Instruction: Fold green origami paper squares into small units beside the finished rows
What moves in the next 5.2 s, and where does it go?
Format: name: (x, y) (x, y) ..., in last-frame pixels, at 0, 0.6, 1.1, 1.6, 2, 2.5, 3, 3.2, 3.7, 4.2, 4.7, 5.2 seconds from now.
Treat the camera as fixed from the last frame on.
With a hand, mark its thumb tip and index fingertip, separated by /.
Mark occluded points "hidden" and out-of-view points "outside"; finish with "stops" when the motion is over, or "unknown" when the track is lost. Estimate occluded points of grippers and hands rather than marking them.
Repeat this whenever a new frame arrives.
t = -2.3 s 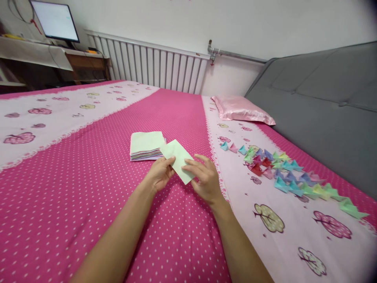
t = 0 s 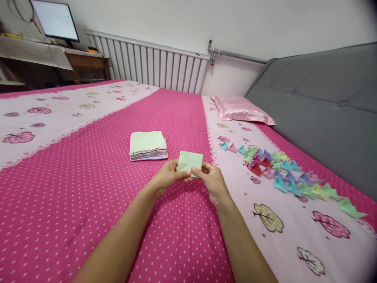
light green origami paper: (190, 163) (193, 166) (195, 169) (195, 169) (191, 171) (191, 172) (191, 172) (191, 172) (186, 167) (182, 162) (184, 163) (194, 154)
left hand: (194, 174)/(194, 170) (189, 165)/(189, 166) (187, 160)/(187, 167) (189, 160)/(190, 167) (186, 158)/(184, 171) (185, 158)/(184, 171) (184, 158)/(184, 171) (185, 158)/(184, 171) (176, 153)/(180, 163) (170, 153)/(177, 160) (173, 154)/(177, 163) (171, 153)/(183, 172)
right hand: (192, 168)/(193, 164) (197, 167)/(199, 167) (194, 162)/(191, 162) (203, 160)/(197, 169) (200, 160)/(194, 172) (200, 161)/(195, 172) (200, 161)/(194, 172) (200, 160)/(194, 172) (206, 158)/(190, 164) (203, 158)/(198, 164) (193, 166)/(193, 169) (205, 158)/(206, 160)

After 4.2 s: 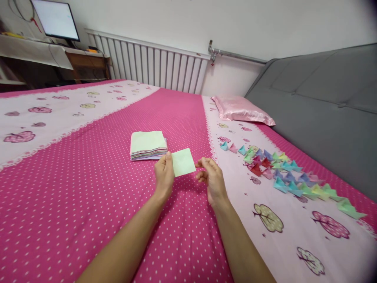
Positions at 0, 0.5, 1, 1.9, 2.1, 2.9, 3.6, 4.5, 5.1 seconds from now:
light green origami paper: (183, 162) (184, 163) (195, 154) (178, 154) (182, 157) (186, 156) (187, 158) (186, 154) (198, 161)
left hand: (171, 153)/(178, 159) (174, 154)/(178, 163) (171, 153)/(184, 172) (171, 151)/(173, 143) (175, 153)/(180, 147) (185, 157)/(194, 155) (196, 168)/(196, 159) (191, 160)/(191, 158) (199, 170)/(200, 167)
right hand: (204, 158)/(199, 164) (194, 165)/(194, 168) (205, 158)/(206, 160) (199, 178)/(193, 153) (203, 176)/(190, 162) (201, 166)/(198, 165) (199, 165)/(206, 163) (200, 168)/(200, 161) (202, 166)/(202, 165)

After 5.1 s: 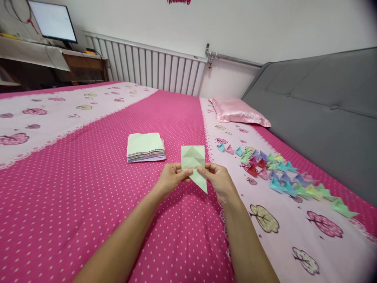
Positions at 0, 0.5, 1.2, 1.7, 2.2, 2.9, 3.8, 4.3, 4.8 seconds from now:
light green origami paper: (194, 163) (199, 170) (194, 162) (198, 166) (195, 165) (195, 160) (189, 157) (192, 162) (189, 163)
left hand: (195, 172)/(196, 169) (195, 177)/(195, 176) (188, 167)/(187, 168) (186, 165)/(190, 161) (189, 167)/(191, 162) (192, 168)/(193, 161) (190, 166)/(188, 160) (193, 169)/(192, 166) (186, 163)/(188, 159)
right hand: (198, 168)/(198, 167) (199, 167)/(197, 163) (207, 162)/(206, 160) (201, 171)/(197, 163) (201, 176)/(195, 167) (201, 165)/(202, 170) (203, 165)/(201, 160) (197, 168)/(198, 172) (194, 171)/(195, 164)

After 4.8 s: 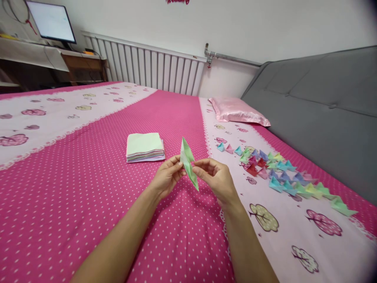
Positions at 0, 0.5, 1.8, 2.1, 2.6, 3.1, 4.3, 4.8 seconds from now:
light green origami paper: (188, 163) (190, 163) (198, 165) (197, 165) (186, 165) (186, 166) (204, 199) (195, 178)
left hand: (186, 163)/(187, 159) (187, 163)/(189, 160) (194, 170)/(193, 162) (192, 165)/(197, 164) (182, 159)/(186, 151) (184, 161)/(195, 154) (205, 178)/(214, 167) (187, 162)/(195, 156)
right hand: (193, 170)/(194, 164) (195, 171)/(198, 156) (199, 165)/(198, 165) (195, 164)/(193, 165) (186, 166)/(197, 155) (184, 170)/(192, 151) (223, 162)/(219, 146) (240, 157)/(229, 140)

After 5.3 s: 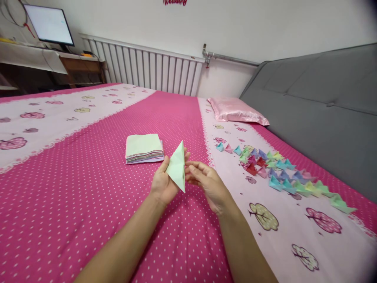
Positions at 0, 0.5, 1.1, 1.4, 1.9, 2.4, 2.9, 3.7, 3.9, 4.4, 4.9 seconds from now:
light green origami paper: (178, 167) (178, 168) (193, 177) (198, 172) (199, 168) (191, 172) (192, 171) (197, 173) (200, 171) (201, 172) (204, 176)
left hand: (170, 156)/(183, 149) (172, 157)/(186, 149) (184, 160)/(193, 153) (187, 163)/(179, 150) (203, 178)/(192, 158) (187, 170)/(191, 157) (190, 168)/(192, 157) (203, 181)/(201, 178) (204, 186)/(203, 182) (203, 184)/(200, 187) (198, 184)/(197, 181)
right hand: (191, 164)/(188, 164) (184, 175)/(182, 168) (184, 175)/(184, 164) (188, 171)/(192, 164) (202, 165)/(203, 161) (200, 170)/(192, 160) (204, 166)/(199, 161) (206, 160)/(204, 161) (208, 158)/(206, 159) (208, 160)/(206, 162) (207, 160)/(206, 165)

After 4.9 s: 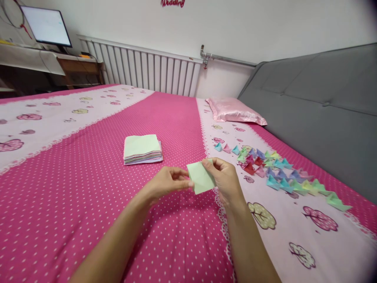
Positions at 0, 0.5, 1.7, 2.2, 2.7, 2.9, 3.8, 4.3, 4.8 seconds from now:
light green origami paper: (201, 176) (193, 175) (191, 173) (190, 167) (186, 169) (183, 170) (186, 175) (187, 176) (189, 178)
left hand: (195, 184)/(194, 181) (189, 166)/(187, 179) (192, 167)/(196, 170) (185, 161)/(193, 163) (182, 161)/(188, 163) (180, 163)/(183, 164) (183, 167)/(186, 169) (185, 168)/(189, 171) (187, 168)/(191, 174)
right hand: (204, 161)/(203, 165) (196, 165)/(194, 167) (198, 163)/(197, 167) (188, 172)/(191, 159) (200, 162)/(196, 155) (200, 175)/(195, 157) (200, 181)/(195, 171) (201, 180)/(192, 174) (197, 181)/(189, 175)

